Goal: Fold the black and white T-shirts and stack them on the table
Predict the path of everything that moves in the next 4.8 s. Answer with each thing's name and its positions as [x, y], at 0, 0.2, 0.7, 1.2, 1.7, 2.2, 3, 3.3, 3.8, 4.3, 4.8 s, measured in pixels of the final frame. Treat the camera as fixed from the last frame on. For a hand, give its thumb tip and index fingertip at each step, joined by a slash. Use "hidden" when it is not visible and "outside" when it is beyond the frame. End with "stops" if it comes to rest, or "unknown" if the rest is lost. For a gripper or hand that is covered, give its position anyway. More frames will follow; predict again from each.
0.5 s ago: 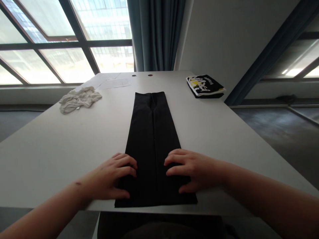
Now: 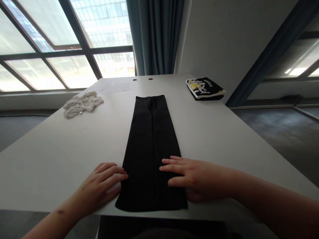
black garment: [153, 139] [153, 139] [153, 140] [155, 134] [154, 134] [154, 134] [153, 132] [154, 135] [156, 153] [157, 153] [156, 149]
left hand: [118, 181]/[127, 178] [117, 176]/[132, 166] [121, 188]/[132, 185] [131, 146]/[129, 147] [133, 145]/[132, 140] [130, 147]/[133, 138] [144, 150]/[146, 137] [144, 150]/[145, 138] [139, 126]/[140, 120] [143, 106]/[143, 106] [138, 102]/[140, 96]
right hand: [187, 189]/[169, 189] [174, 179]/[164, 181] [180, 193]/[172, 190] [177, 141]/[180, 146] [177, 144]/[175, 138] [179, 141]/[177, 139] [169, 148]/[162, 137] [170, 149]/[165, 137] [170, 130]/[168, 125] [166, 106]/[165, 104] [169, 102]/[169, 97]

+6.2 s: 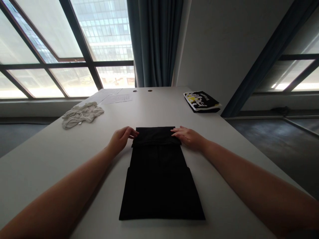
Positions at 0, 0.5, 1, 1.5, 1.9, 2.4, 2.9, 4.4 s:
black garment: [159, 172] [159, 172] [159, 173] [158, 171] [159, 166] [157, 146] [160, 139] [163, 161]
left hand: [132, 127]/[137, 134] [138, 141]/[136, 138] [148, 132]/[149, 129] [153, 135]/[155, 128] [151, 225]/[146, 205] [132, 168]/[143, 164] [137, 153]/[140, 150] [138, 145]/[138, 142]
right hand: [175, 135]/[169, 137] [170, 141]/[167, 135] [166, 133]/[162, 129] [164, 135]/[162, 127] [182, 219]/[185, 205] [187, 166]/[177, 166] [189, 153]/[181, 151] [182, 143]/[182, 141]

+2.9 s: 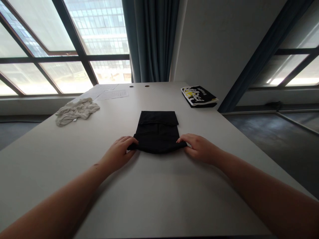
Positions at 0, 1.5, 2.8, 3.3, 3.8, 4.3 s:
black garment: [158, 134] [160, 156] [154, 172] [151, 186] [149, 183] [149, 181]
left hand: [134, 149]/[138, 146] [136, 141]/[136, 138] [154, 157]/[154, 143] [152, 158]/[153, 148] [147, 151]/[145, 156] [146, 149]/[148, 153]
right hand: [186, 147]/[178, 145] [180, 138]/[179, 136] [165, 151]/[162, 147] [166, 153]/[167, 152] [169, 161]/[158, 143] [165, 165]/[155, 149]

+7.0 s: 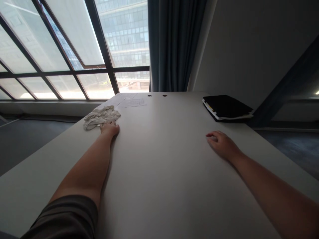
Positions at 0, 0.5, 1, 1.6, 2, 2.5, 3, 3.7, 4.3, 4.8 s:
white T-shirt: [102, 118] [148, 133] [164, 134] [172, 142] [173, 139] [174, 142] [176, 142] [175, 146] [173, 150] [173, 167]
left hand: [118, 125]/[116, 124] [167, 155]/[176, 148] [157, 147]/[159, 145] [163, 152]/[164, 150] [160, 150]/[163, 145] [173, 172]/[176, 169] [174, 175]/[177, 167] [177, 167]/[179, 163] [178, 177]/[176, 162] [157, 143]/[158, 138]
right hand: [209, 139]/[207, 138] [200, 148]/[193, 144] [199, 150]/[193, 145] [200, 147]/[199, 149] [195, 155]/[194, 157] [197, 160]/[202, 163] [195, 168]/[193, 172] [193, 163]/[198, 165] [196, 152]/[193, 146] [185, 170]/[183, 167]

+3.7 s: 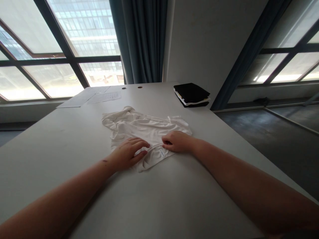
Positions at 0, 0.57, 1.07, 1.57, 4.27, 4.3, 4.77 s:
white T-shirt: [145, 133] [144, 138] [146, 153] [129, 147] [134, 160] [134, 160] [131, 160]
left hand: [146, 152]/[150, 149] [150, 161]/[149, 148] [129, 135]/[131, 129] [91, 125]/[91, 132] [114, 130]/[108, 124] [113, 130]/[108, 125] [107, 130]/[104, 125]
right hand: [164, 146]/[168, 147] [166, 136]/[165, 132] [156, 153]/[155, 151] [144, 185]/[144, 178] [195, 114]/[191, 112] [193, 114]/[189, 112] [178, 138]/[185, 143]

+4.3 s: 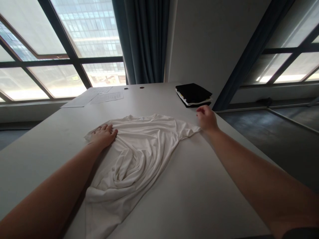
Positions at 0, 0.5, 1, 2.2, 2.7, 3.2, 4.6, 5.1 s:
white T-shirt: [137, 159] [134, 159] [134, 158] [137, 154] stops
left hand: [116, 129]/[111, 124] [111, 129]/[108, 124] [116, 129]/[114, 126] [99, 126]/[91, 125] [89, 121]/[85, 120] [89, 122]/[83, 119] unknown
right hand: [196, 114]/[191, 112] [181, 138]/[187, 142] [181, 128]/[181, 127] [187, 122]/[187, 122] [191, 120]/[191, 121] [188, 117]/[188, 117] [187, 120]/[187, 118] [190, 126]/[187, 119]

